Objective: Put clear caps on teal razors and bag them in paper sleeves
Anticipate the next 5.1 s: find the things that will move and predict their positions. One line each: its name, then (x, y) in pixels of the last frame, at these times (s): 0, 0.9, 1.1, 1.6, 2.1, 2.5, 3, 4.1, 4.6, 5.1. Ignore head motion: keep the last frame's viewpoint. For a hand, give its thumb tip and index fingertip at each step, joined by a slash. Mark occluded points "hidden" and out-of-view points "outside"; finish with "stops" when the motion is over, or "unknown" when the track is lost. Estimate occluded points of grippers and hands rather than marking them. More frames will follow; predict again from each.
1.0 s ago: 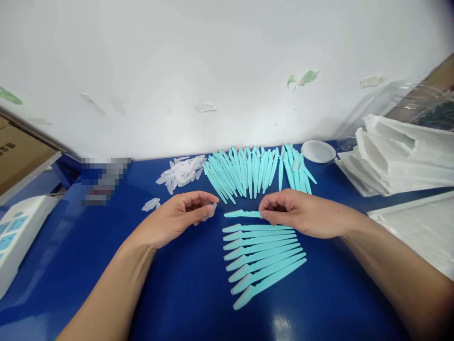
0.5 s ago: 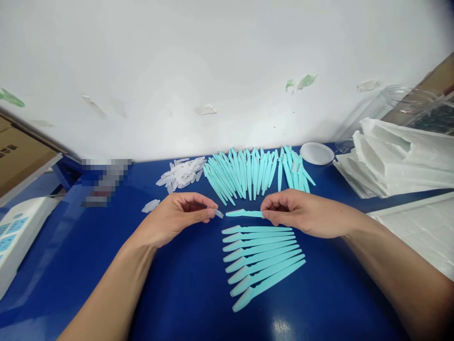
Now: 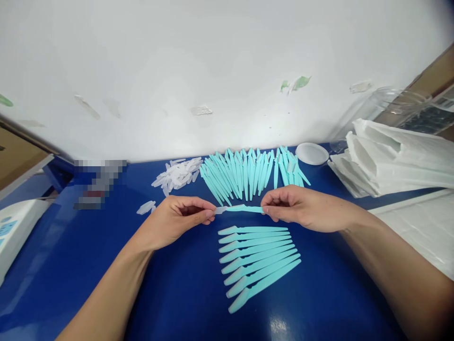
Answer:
teal razor: (255, 209) (256, 209) (257, 208) (254, 213) (247, 223) (252, 221) stops
clear razor cap: (220, 210) (222, 211) (221, 206) (229, 213) (226, 224) (226, 222) (226, 222) (226, 222) (226, 222) (230, 224)
left hand: (214, 213)/(217, 213) (216, 208)/(216, 210) (214, 209)/(215, 206) (230, 216)/(230, 214) (224, 224)/(227, 228) (236, 242)/(236, 219) (239, 256)/(240, 215) (233, 232)/(236, 211) (233, 233)/(239, 219) (231, 225)/(235, 222)
right hand: (264, 216)/(269, 220) (264, 217)/(270, 219) (265, 216)/(270, 219) (260, 219)/(265, 223) (251, 223)/(253, 229) (263, 242)/(257, 218) (265, 244)/(258, 216) unknown

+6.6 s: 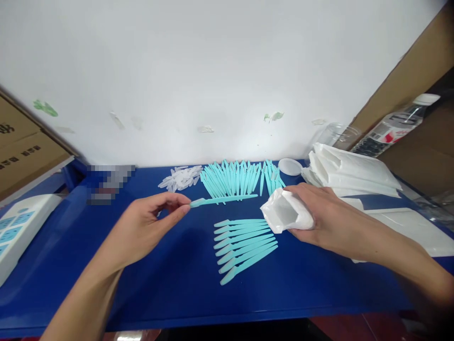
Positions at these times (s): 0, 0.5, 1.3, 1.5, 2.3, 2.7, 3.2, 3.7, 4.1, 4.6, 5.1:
teal razor: (242, 222) (242, 222) (207, 201) (224, 204) hidden hidden hidden hidden hidden hidden hidden
teal razor: (243, 227) (243, 227) (243, 227) (243, 227) (237, 225) (206, 213) hidden hidden hidden hidden hidden
teal razor: (243, 232) (243, 232) (243, 232) (243, 232) (243, 232) (243, 232) (243, 232) (233, 227) (236, 214) hidden hidden
teal razor: (244, 237) (244, 237) (244, 237) (244, 237) (244, 237) (244, 237) (244, 237) (244, 237) (244, 237) (244, 237) (206, 210)
white paper sleeve: (309, 216) (271, 199) (272, 204) (271, 206) (271, 209) (270, 211) (272, 211) (272, 210) (271, 214) stops
left hand: (193, 210)/(192, 208) (222, 212)/(224, 210) (185, 213)/(185, 208) (200, 210)/(203, 203) (218, 227)/(220, 224) (185, 222)/(183, 218) (220, 233)/(223, 232) (214, 233)/(214, 233) (214, 224)/(214, 220) (218, 246)/(223, 245) (176, 224)/(170, 219)
right hand: (292, 225)/(282, 205) (257, 215)/(251, 192) (265, 215)/(257, 195) (261, 220)/(253, 197) (264, 221)/(254, 201) (264, 225)/(254, 204) (265, 225)/(254, 202) (266, 223)/(256, 203) (265, 231)/(252, 206) stops

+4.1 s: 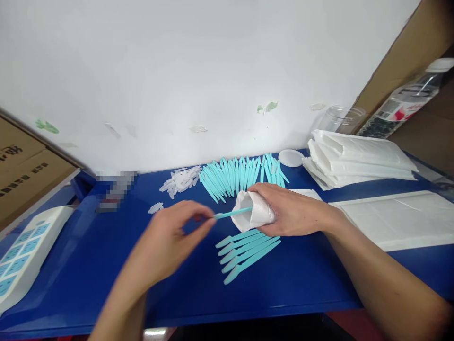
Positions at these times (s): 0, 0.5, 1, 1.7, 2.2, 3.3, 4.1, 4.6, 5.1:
teal razor: (244, 235) (244, 235) (202, 211) hidden hidden hidden hidden hidden hidden
teal razor: (248, 245) (248, 245) (248, 245) (248, 245) (248, 245) (224, 222) hidden hidden hidden
teal razor: (250, 251) (250, 251) (250, 251) (250, 251) (250, 251) (250, 251) (205, 225) hidden hidden
left hand: (209, 225)/(210, 221) (219, 246)/(224, 244) (172, 227)/(168, 223) (206, 243)/(208, 242) (231, 229)/(238, 216) (196, 239)/(199, 233) (188, 246)/(189, 243) (235, 262)/(234, 240) unknown
right hand: (264, 227)/(249, 204) (264, 224)/(251, 201) (265, 228)/(251, 203) (264, 230)/(249, 201) (263, 231)/(249, 200) (263, 235)/(246, 206) (263, 229)/(247, 201) (264, 233)/(247, 202) (262, 239)/(245, 205)

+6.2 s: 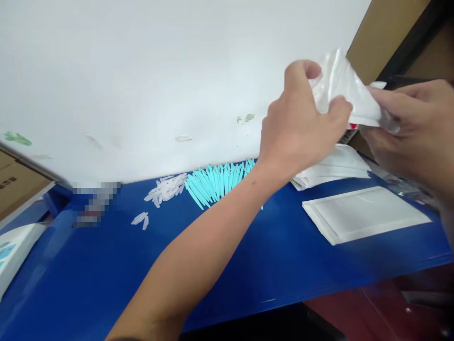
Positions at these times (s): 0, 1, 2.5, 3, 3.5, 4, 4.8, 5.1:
teal razor: hidden (188, 195) (214, 214) (222, 215) (223, 216) (225, 218) (224, 228) (224, 228)
clear razor cap: hidden hidden hidden (186, 201) (200, 218) (210, 221) (205, 231) (205, 231)

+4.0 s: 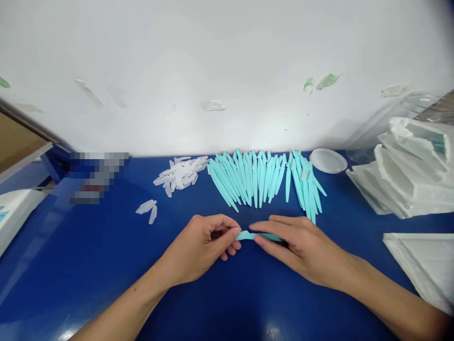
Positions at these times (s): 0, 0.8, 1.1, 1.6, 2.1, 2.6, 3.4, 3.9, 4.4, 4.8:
teal razor: (264, 237) (263, 257) stops
clear razor cap: (240, 236) (232, 258) stops
teal razor: hidden hidden hidden (237, 181) (262, 213) (260, 217) (257, 233) (262, 250) stops
clear razor cap: hidden hidden hidden (198, 181) (228, 207) (225, 214) (237, 232) (233, 250) stops
teal razor: hidden hidden (214, 187) (214, 187) (214, 187) (214, 187) (214, 187) (214, 187) (235, 198) (257, 211)
clear razor cap: hidden hidden hidden hidden hidden hidden hidden hidden (193, 191) (205, 209)
left hand: (240, 232)/(243, 241) (183, 190)/(187, 181) (193, 188)/(193, 182) (198, 186)/(199, 184) (225, 207)/(225, 208) (223, 216)/(222, 213) (236, 233)/(240, 235) (226, 226)/(229, 220) (189, 196)/(191, 193) (200, 209)/(204, 209)
right hand: (260, 241)/(250, 236) (220, 191)/(229, 191) (226, 184)/(231, 192) (235, 176)/(234, 186) (271, 215)/(280, 226) (270, 220)/(277, 230) (265, 233)/(263, 242) (248, 236)/(255, 235) unknown

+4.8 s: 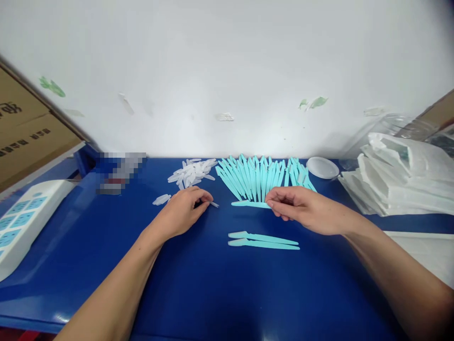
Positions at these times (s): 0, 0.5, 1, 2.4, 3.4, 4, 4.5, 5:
teal razor: (260, 205) (261, 207) (258, 215) (264, 237) stops
clear razor cap: (214, 204) (227, 204) (237, 215) (238, 236) stops
teal razor: hidden hidden hidden (229, 184) (262, 207) (264, 212) (264, 213) (263, 225)
clear razor cap: hidden hidden hidden (195, 183) (233, 204) (228, 206) (238, 212) (241, 225)
left hand: (211, 201)/(214, 203) (223, 204)/(224, 205) (238, 213)/(240, 216) (195, 186)/(195, 177) (228, 202)/(226, 209) (222, 206)/(221, 211) (233, 212)/(232, 215) (238, 227)/(242, 223)
right hand: (268, 205)/(274, 214) (270, 207)/(274, 215) (266, 215)/(269, 225) (225, 185)/(232, 182) (273, 208)/(275, 218) (275, 214)/(278, 224) (274, 215)/(277, 225) (267, 229)/(261, 225)

